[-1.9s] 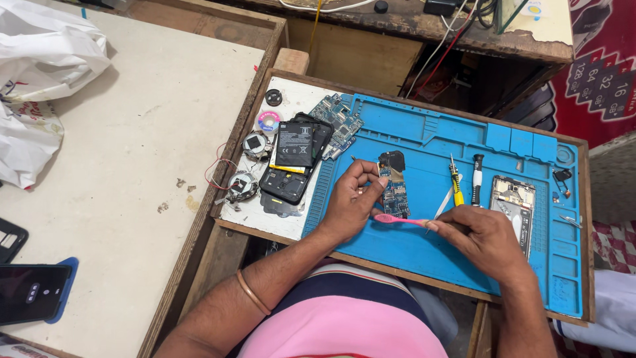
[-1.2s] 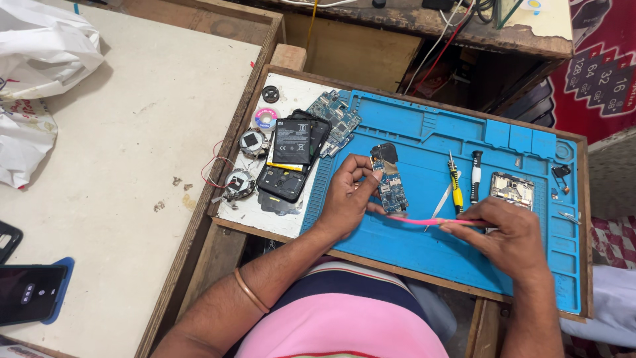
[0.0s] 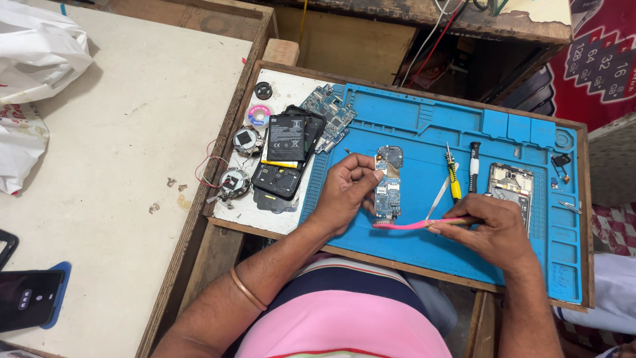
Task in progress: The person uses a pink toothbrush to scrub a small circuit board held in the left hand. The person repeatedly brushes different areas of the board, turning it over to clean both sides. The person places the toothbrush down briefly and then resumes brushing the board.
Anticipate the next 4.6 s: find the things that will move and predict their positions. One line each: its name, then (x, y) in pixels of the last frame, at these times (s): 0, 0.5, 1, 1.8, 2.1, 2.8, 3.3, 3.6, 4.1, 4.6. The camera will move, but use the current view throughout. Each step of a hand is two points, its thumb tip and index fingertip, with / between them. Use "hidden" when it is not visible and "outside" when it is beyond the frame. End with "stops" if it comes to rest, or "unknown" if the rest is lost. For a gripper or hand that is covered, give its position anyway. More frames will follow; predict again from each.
pink toothbrush: (425, 224) (424, 224) (434, 223) (426, 207) (440, 195) (449, 171) (452, 171) (455, 172) (452, 177) (450, 186)
small blue circuit board with black end: (388, 185) (387, 184) (386, 179) (389, 188) (390, 187) (399, 198) (401, 210) stops
left hand: (380, 174)/(381, 170) (379, 173)/(381, 169) (377, 171)/(379, 167) (381, 177)/(377, 179) (380, 176)/(376, 176) (391, 188)/(393, 183) (397, 201)/(395, 197) (400, 202)/(399, 198) (397, 197)/(402, 184) (394, 191)/(401, 183)
right hand: (435, 229)/(448, 220) (435, 229)/(449, 220) (446, 227)/(453, 219) (437, 210)/(453, 206) (454, 197)/(466, 198) (429, 192)/(420, 182) (424, 195)/(424, 197) (423, 194)/(424, 196) (421, 196)/(424, 199) (419, 200)/(424, 204)

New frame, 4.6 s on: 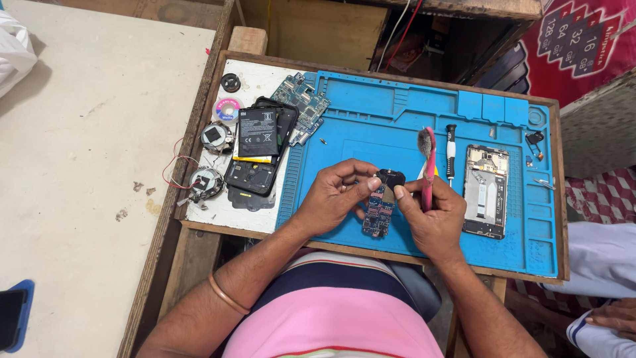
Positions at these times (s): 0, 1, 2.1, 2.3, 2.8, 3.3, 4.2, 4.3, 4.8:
pink toothbrush: (429, 175) (429, 177) (432, 162) (436, 157) stops
right hand: (399, 191)/(404, 194) (399, 191)/(403, 196) (403, 186)/(405, 189) (408, 184)/(409, 187) (408, 181)/(411, 173) (412, 180)/(410, 174) (406, 182)/(411, 172) stops

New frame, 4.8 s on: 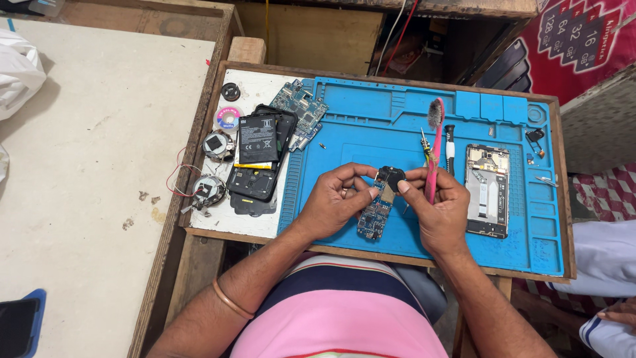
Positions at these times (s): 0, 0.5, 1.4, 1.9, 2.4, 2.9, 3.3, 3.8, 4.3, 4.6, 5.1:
pink toothbrush: (433, 157) (433, 159) (429, 157) (419, 160) (421, 159) (413, 166) (407, 173) (406, 177) (402, 178) (411, 170) (404, 173)
right hand: (403, 187)/(408, 175) (402, 189)/(408, 178) (395, 193)/(405, 167) (396, 190)/(401, 166) (399, 187)/(403, 164) (399, 190)/(398, 184) (394, 194)/(393, 188) (394, 195)/(395, 188) (391, 197)/(392, 190) (396, 192)/(396, 188) (392, 196)/(392, 190)

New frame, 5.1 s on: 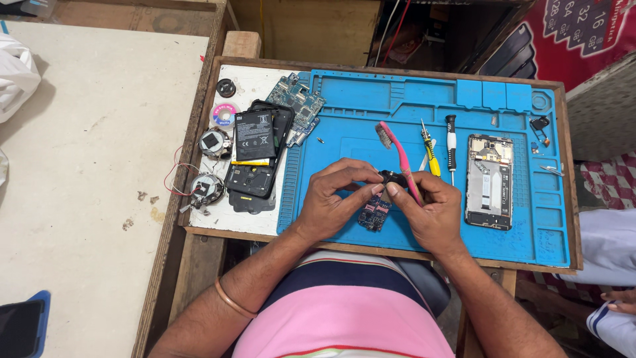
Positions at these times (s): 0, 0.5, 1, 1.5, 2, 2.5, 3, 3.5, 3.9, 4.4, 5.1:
small blue circuit board with black end: (379, 203) (380, 211) (382, 212) (378, 213) (372, 213) (373, 213) (372, 213) (369, 217) (374, 215) stops
right hand: (392, 189)/(392, 182) (394, 187)/(394, 187) (396, 186)/(394, 184) (389, 190)/(390, 188) (387, 191)/(388, 192) (386, 190)/(388, 191) (386, 192)/(384, 186) (382, 194)/(381, 189) (387, 190)/(387, 186) stops

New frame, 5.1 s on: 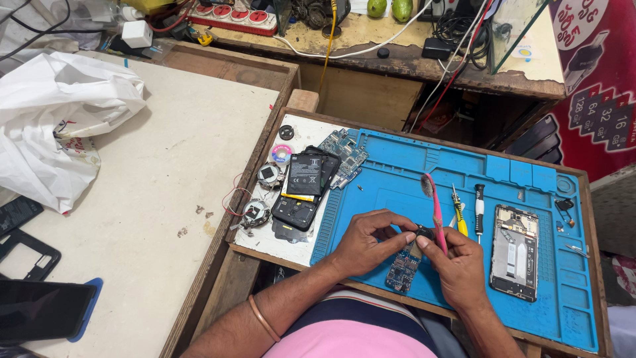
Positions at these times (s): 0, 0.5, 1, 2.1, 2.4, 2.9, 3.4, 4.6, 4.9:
pink toothbrush: (437, 216) (437, 216) (438, 216) (431, 225) (439, 219) (438, 224) (437, 230) (439, 236) (437, 238)
small blue circuit board with black end: (407, 262) (407, 262) (408, 260) (404, 265) (409, 263) (413, 249) (416, 246) (419, 241) (419, 242)

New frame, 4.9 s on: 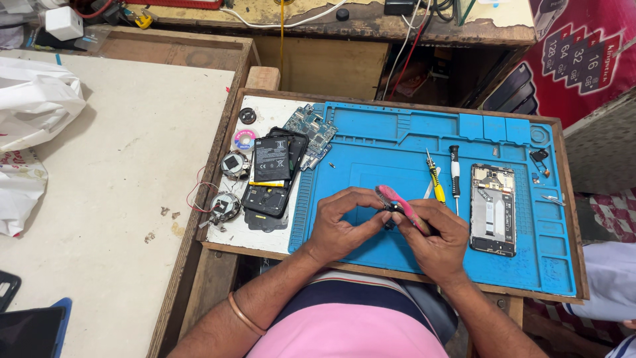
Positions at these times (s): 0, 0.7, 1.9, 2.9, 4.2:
pink toothbrush: (408, 210) (408, 213) (412, 207) (409, 201) (405, 182)
small blue circuit board with black end: (391, 216) (392, 215) (388, 219) (385, 227) (400, 230)
right hand: (395, 217)/(401, 209) (394, 220)/(399, 211) (398, 220)/(402, 209) (394, 221)/(397, 212) (400, 208)/(384, 200)

